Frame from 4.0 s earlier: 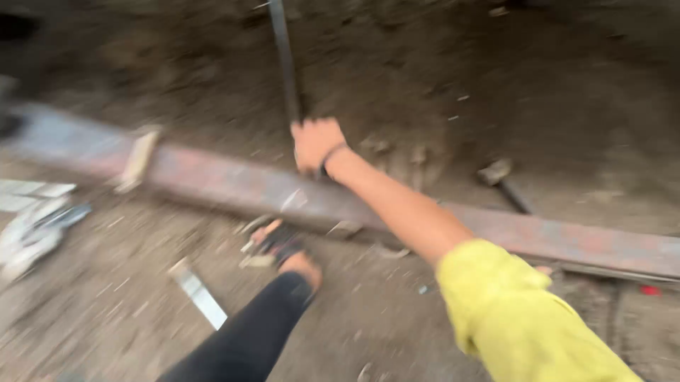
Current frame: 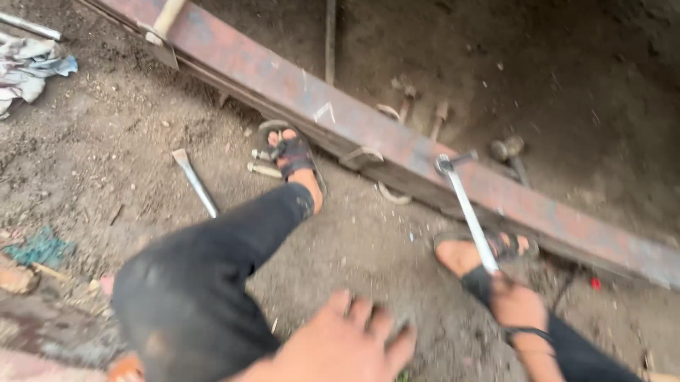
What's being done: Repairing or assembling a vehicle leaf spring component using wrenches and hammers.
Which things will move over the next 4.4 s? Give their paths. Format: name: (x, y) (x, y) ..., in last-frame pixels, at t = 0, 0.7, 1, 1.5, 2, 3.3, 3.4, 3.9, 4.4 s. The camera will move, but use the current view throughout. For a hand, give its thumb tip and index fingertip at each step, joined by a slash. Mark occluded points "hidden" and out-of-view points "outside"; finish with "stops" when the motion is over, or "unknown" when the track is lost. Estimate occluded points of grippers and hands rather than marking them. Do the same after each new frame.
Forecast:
silver ring wrench: (471, 220) (444, 248) (409, 165) (482, 234) (399, 150) (446, 134) (477, 152) (455, 258) (498, 213)
left hand: outside/(399, 363) (297, 150)/(303, 112) (309, 106)/(294, 90) (304, 117)/(288, 105) (304, 97)/(287, 91) (309, 90)/(295, 87) (309, 91)/(294, 91) (384, 167)/(384, 148) (462, 195)/(457, 173)
right hand: (497, 276)/(503, 288) (459, 322)/(458, 315) (320, 157)/(320, 152) (526, 263)/(534, 278) (316, 116)/(323, 114) (445, 59)/(452, 66) (507, 91)/(511, 103) (485, 302)/(483, 308) (529, 237)/(548, 243)

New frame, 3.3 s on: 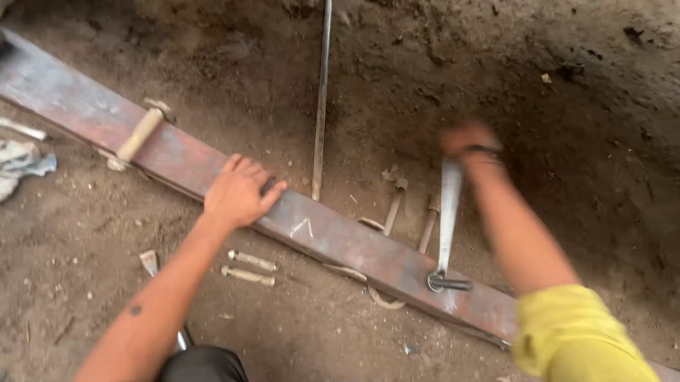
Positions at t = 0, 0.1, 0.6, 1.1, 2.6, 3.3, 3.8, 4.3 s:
silver ring wrench: (448, 215) (484, 230) (459, 361) (510, 317) (510, 290) (471, 346) (506, 280) (465, 354)
left hand: (285, 185)/(271, 175) (286, 184)/(270, 178) (373, 276)/(374, 250) (467, 306)/(461, 276) (466, 299)/(458, 274) (475, 297)/(464, 263) (473, 291)/(464, 262) (467, 306)/(462, 265)
right hand: (447, 133)/(455, 139) (519, 166)/(523, 177) outside (549, 357)/(572, 360) (547, 278)/(565, 299) outside (544, 263)/(563, 287) outside

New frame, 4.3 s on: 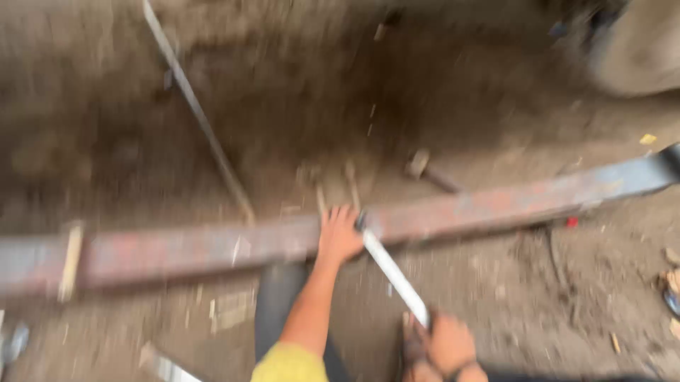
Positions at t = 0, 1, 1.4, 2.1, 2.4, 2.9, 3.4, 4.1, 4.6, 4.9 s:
silver ring wrench: (395, 276) (409, 225) (392, 267) (404, 216) (412, 221) (412, 214) (414, 249) (408, 219) (400, 250) (417, 243)
left hand: (374, 241)/(355, 214) (374, 251)/(353, 213) (368, 238)/(348, 208) (371, 235)/(357, 215) (393, 194)/(379, 187) (392, 184)/(377, 182) (388, 167)/(388, 157) (381, 193)/(372, 188) (377, 173)/(372, 168) (390, 186)/(380, 183)
right hand: (412, 324)/(429, 316) (433, 203)/(451, 207) (420, 307)/(439, 297) (428, 207)/(450, 213) (428, 225)/(443, 212) (429, 213)/(445, 215) (424, 291)/(454, 286) (434, 214)/(445, 209) (419, 283)/(437, 263) (461, 272)/(475, 270)

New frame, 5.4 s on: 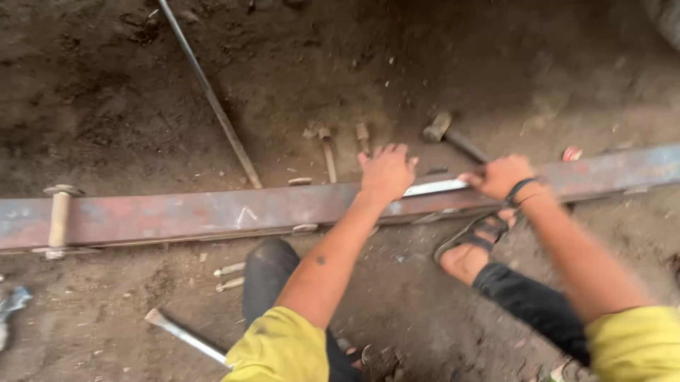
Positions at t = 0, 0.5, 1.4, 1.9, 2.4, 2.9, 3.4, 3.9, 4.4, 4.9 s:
silver ring wrench: (436, 187) (435, 210) (443, 191) (453, 189) (433, 211) (439, 206) (445, 206) (445, 209) (425, 231) (461, 238)
left hand: (416, 159)/(406, 154) (400, 163)/(400, 154) (419, 167)/(414, 166) (422, 163)/(418, 154) (412, 148)/(405, 137) (426, 158)/(411, 151) (425, 160)/(413, 155) (419, 159)/(412, 156) (406, 160)/(400, 152) (383, 174)/(352, 147)
right hand: (467, 179)/(481, 175) (472, 213)/(492, 217) (473, 177)/(492, 172) (467, 178)/(498, 173) (464, 255)/(483, 248) (480, 210)/(487, 205) (473, 219)/(498, 215) (468, 220)/(498, 218) (456, 250)/(487, 242) (491, 270)/(525, 275)

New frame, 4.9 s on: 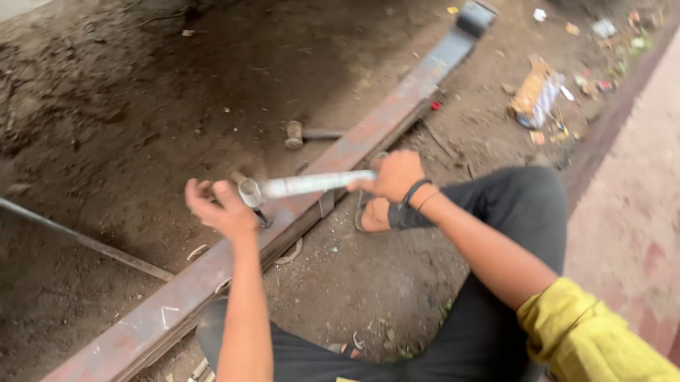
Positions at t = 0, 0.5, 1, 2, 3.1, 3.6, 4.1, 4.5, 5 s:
silver ring wrench: (317, 184) (631, 200) (632, 194) (634, 181) stops
short sledge hammer: (312, 134) (312, 134) (312, 134) (351, 122) (475, 177) (412, 143) (535, 223) (462, 169) (398, 136)
left hand: (223, 182)/(195, 179) (296, 194)/(281, 200) (302, 181)/(282, 192) (266, 183)/(244, 185) (459, 32)/(426, 25) (461, 42)/(428, 34) (450, 49)/(416, 33) (448, 47)/(413, 33) (454, 50)/(420, 35)
right hand: (352, 190)/(382, 176) (598, 236)/(601, 250) (426, 107)/(430, 98) (406, 138)/(402, 139) (478, 179)/(473, 182) (424, 143)/(421, 147) (484, 194)/(478, 194) (463, 174)/(460, 177) (408, 142)/(404, 146)

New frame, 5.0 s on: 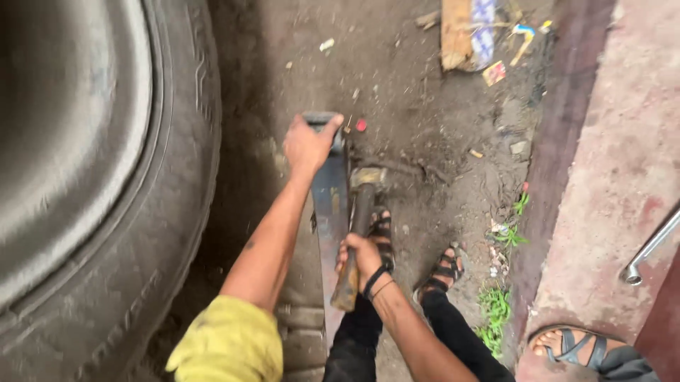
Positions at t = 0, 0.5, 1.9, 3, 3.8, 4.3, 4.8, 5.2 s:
short sledge hammer: (361, 214) (527, 228) (418, 218) (418, 212) (433, 232) (523, 269) (368, 281) (500, 293)
left hand: (342, 121)/(298, 119) (340, 113)/(301, 116) (332, 112)/(292, 111) (324, 108)/(283, 108) (317, 113)/(269, 98) (297, 310)/(278, 299) (302, 358)/(289, 346) (304, 372)/(293, 367)
right hand: (370, 240)/(369, 243) (473, 235)/(467, 241) (390, 230)/(388, 235) (411, 231)/(410, 235) (427, 250)/(424, 255) (497, 288)/(495, 290) (363, 298)/(366, 304) (444, 294)/(440, 298)

